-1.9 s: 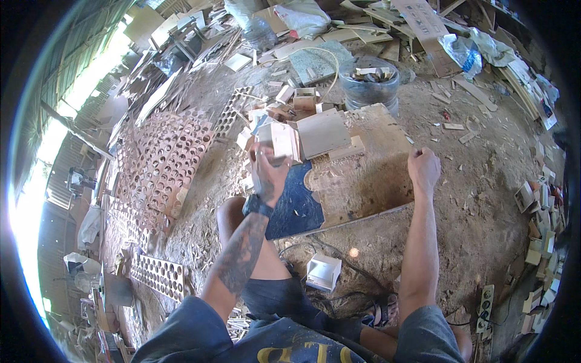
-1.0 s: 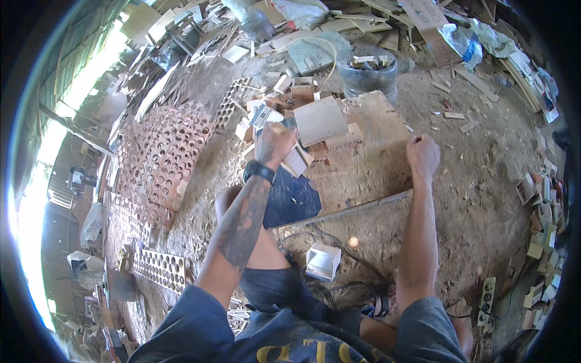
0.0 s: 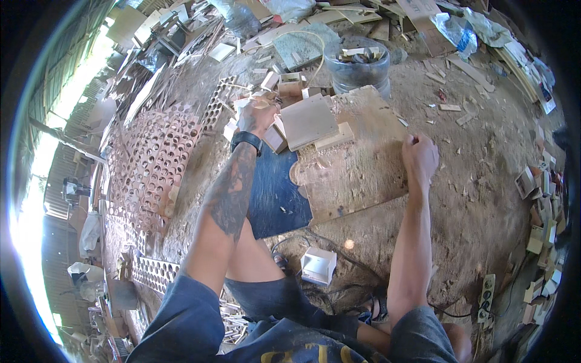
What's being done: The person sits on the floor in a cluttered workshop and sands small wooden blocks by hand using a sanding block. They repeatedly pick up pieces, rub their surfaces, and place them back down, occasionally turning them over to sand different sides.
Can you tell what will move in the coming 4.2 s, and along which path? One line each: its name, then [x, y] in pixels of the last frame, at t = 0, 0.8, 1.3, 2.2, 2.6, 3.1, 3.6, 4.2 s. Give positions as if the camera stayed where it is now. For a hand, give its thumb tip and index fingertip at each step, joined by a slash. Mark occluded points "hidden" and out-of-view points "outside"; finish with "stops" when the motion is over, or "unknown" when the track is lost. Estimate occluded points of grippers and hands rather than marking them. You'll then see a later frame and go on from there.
small plywood box: [274, 133] [271, 93] hidden hidden hidden hidden hidden hidden
small white-faced plywood box: [318, 266] [318, 266] [324, 267] [257, 171] [271, 150] [274, 139] [273, 128] [271, 118]
left hand: [276, 107]/[263, 107] [265, 65]/[242, 69] [323, 279]/[324, 247] [264, 189]/[237, 158] [279, 150]/[269, 120] [284, 125]/[268, 106] [279, 112]/[270, 101] [282, 102]/[257, 89]

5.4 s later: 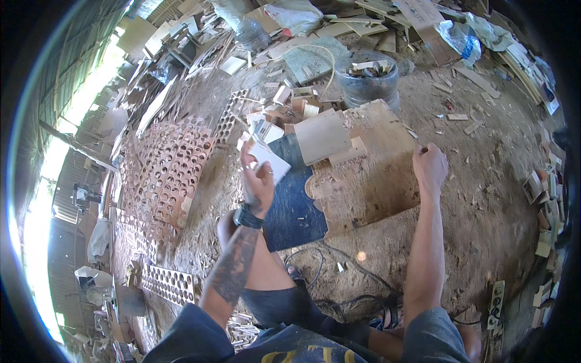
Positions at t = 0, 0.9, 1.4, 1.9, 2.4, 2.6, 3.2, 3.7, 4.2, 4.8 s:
small white-faced plywood box: [268, 162] [291, 193] [292, 156] [289, 143] [287, 139] [286, 128] [292, 106] stops
small open plywood box: hidden hidden hidden hidden hidden hidden hidden hidden [281, 219] [285, 158]
left hand: [267, 164]/[243, 145] [293, 172]/[271, 155] [289, 130]/[281, 125] [287, 120]/[282, 122] [282, 114]/[278, 116] [282, 106]/[275, 106] [395, 294]/[397, 273] [399, 292]/[402, 269] [279, 244]/[258, 199] [305, 154]/[278, 139]

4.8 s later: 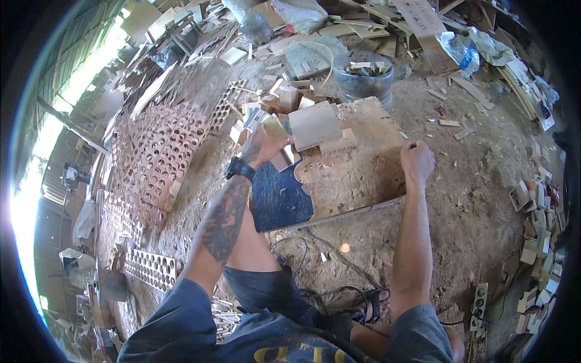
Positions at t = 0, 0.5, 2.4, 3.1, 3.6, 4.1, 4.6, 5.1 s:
small open plywood box: [278, 143] [281, 144] [278, 125] [279, 124] [242, 78] [271, 162] [282, 144] [282, 144]
left hand: [297, 141]/[272, 125] [289, 118]/[275, 123] [276, 94]/[260, 98] [276, 93]/[262, 98] [252, 87]/[242, 92] [284, 200]/[269, 194] [283, 129]/[264, 117] [280, 124]/[272, 115]

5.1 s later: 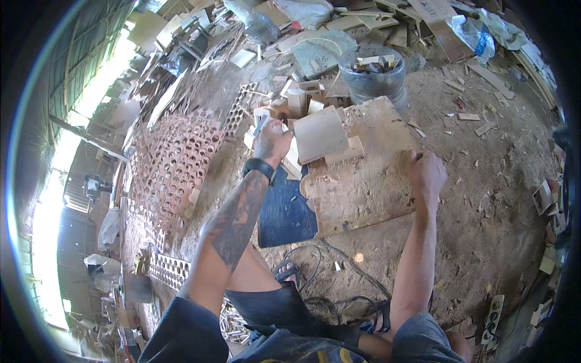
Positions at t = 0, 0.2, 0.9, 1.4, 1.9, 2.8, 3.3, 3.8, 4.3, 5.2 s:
small open plywood box: [290, 153] [287, 148] [284, 136] [278, 115] [276, 178] [246, 189] [238, 209] [215, 188] [226, 189] [236, 111]
left hand: [286, 133]/[278, 124] [286, 127]/[276, 118] [285, 116]/[276, 109] [274, 95]/[260, 86] [263, 175]/[232, 138] [228, 235]/[209, 167] [219, 232]/[214, 172] [223, 233]/[198, 151] [230, 231]/[212, 158] [260, 234]/[268, 208]
right hand: [412, 151]/[420, 162] [411, 151]/[420, 163] [414, 154]/[421, 164] [415, 151]/[421, 165] [357, 134]/[345, 125] [286, 145]/[268, 139] [260, 156]/[256, 151] [227, 244]/[220, 143] [237, 234]/[232, 145] [243, 75]/[246, 33]

